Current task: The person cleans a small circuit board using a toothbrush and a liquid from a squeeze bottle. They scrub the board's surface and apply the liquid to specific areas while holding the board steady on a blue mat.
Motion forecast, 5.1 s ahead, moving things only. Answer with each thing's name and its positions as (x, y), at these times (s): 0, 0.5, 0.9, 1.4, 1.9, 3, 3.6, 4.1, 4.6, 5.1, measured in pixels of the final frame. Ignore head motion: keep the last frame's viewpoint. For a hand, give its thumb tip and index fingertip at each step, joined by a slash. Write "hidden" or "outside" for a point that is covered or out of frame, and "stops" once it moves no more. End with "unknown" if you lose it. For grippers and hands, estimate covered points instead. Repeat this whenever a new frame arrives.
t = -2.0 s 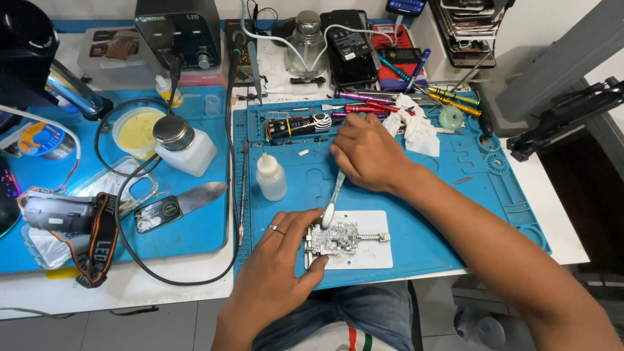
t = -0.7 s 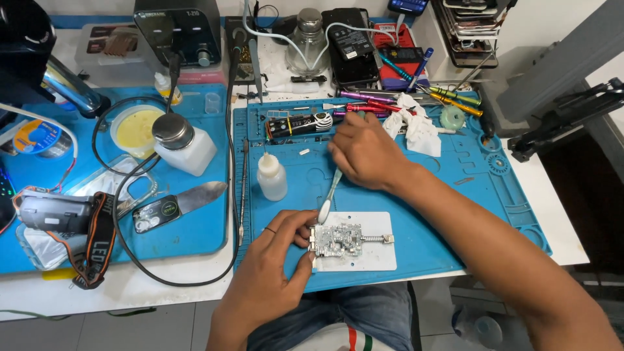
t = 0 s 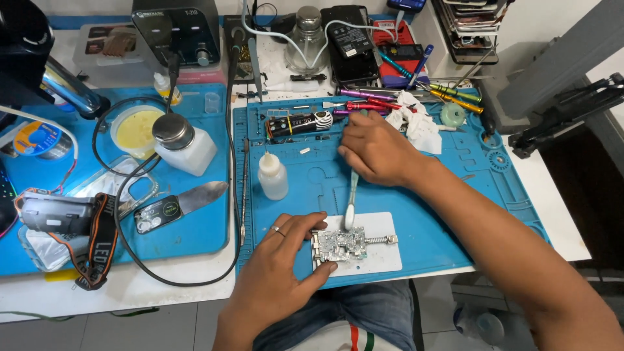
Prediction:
pale green toothbrush: (354, 179) (352, 203) (362, 188) (356, 212) (360, 195) (343, 194) (337, 218) (346, 184) (339, 203) (343, 190)
right hand: (337, 157)/(349, 161) (332, 179)/(348, 178) (340, 166)/(356, 167) (332, 184)/(351, 183) (334, 177)/(351, 175) (324, 173)/(338, 172) (319, 187)/(336, 187) (331, 161)/(345, 166) (322, 174)/(339, 176) (326, 169)/(341, 171)

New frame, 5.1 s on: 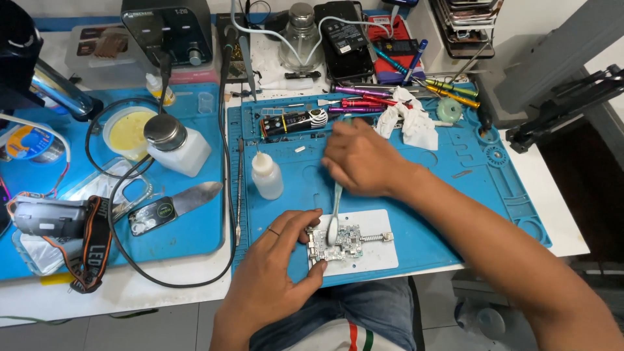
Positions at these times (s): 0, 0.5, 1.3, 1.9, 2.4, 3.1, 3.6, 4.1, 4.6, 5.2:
pale green toothbrush: (338, 189) (330, 196) (332, 189) (332, 183) (324, 217) (336, 201) (346, 195) (350, 198) (361, 190) (356, 183)
left hand: (321, 265)/(322, 215) (318, 261)/(319, 221) (317, 261)/(319, 227) (314, 260)/(318, 225) (312, 261)/(317, 221) (321, 266)/(324, 225) stops
right hand: (321, 169)/(336, 170) (312, 172)/(330, 173) (316, 167)/(331, 169) (317, 160)/(331, 163) (307, 185)/(324, 184) (320, 175)/(336, 175) (326, 173)/(343, 172) (330, 175)/(347, 174) (339, 167)/(356, 166) (334, 160)/(349, 160)

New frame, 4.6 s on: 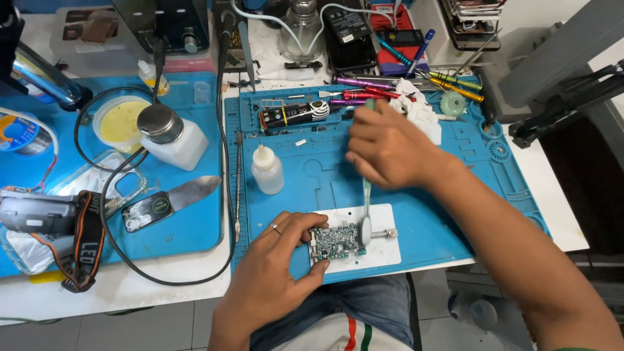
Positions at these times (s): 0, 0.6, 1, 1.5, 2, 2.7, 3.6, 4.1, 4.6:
pale green toothbrush: (367, 185) (361, 178) (346, 189) (342, 186) (339, 200) (329, 208) (335, 180) (326, 207) (336, 179)
right hand: (344, 162)/(361, 161) (339, 154)/(354, 155) (325, 168)/(342, 168) (325, 160)/(341, 162) (319, 175)/(335, 175) (312, 178)/(327, 178) (321, 156)/(335, 161) (311, 175)/(327, 174) (322, 156)/(336, 160)

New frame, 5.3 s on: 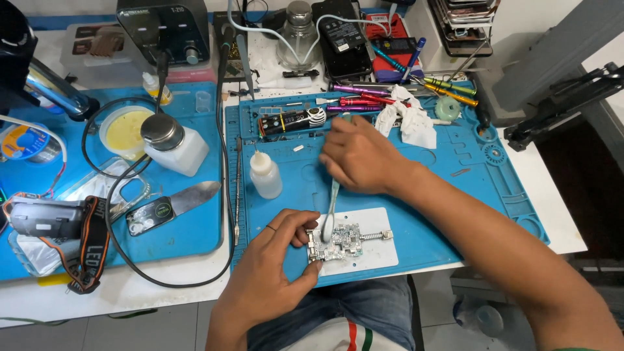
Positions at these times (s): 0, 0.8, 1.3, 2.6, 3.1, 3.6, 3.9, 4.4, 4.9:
pale green toothbrush: (334, 187) (334, 216) (344, 183) (353, 182) (349, 187) (353, 203) (356, 194) (344, 193) (353, 201)
right hand: (318, 164)/(334, 166) (312, 188)/(331, 185) (327, 160)/(343, 163) (332, 163)/(345, 164) (331, 161)/(344, 162) (329, 183)/(348, 181) (332, 176)/(350, 175) (323, 173)/(341, 172) (328, 179)/(346, 178)

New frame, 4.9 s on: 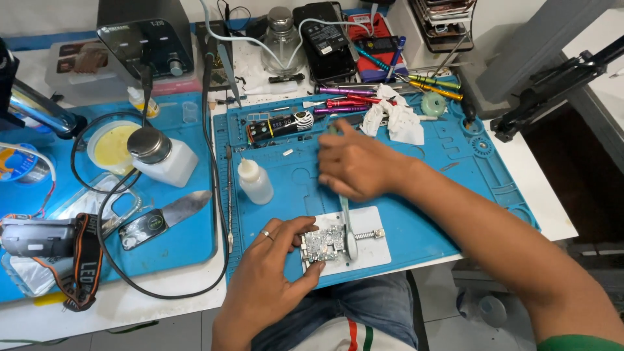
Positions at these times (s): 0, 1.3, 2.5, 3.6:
pale green toothbrush: (344, 201) (332, 186) (319, 192) (325, 186)
left hand: (321, 266)/(316, 226) (316, 266)/(315, 223) (308, 263)/(310, 225) (309, 262)/(310, 226)
right hand: (318, 181)/(337, 179) (313, 165)/(328, 166) (303, 168)/(321, 170) (308, 166)/(326, 167)

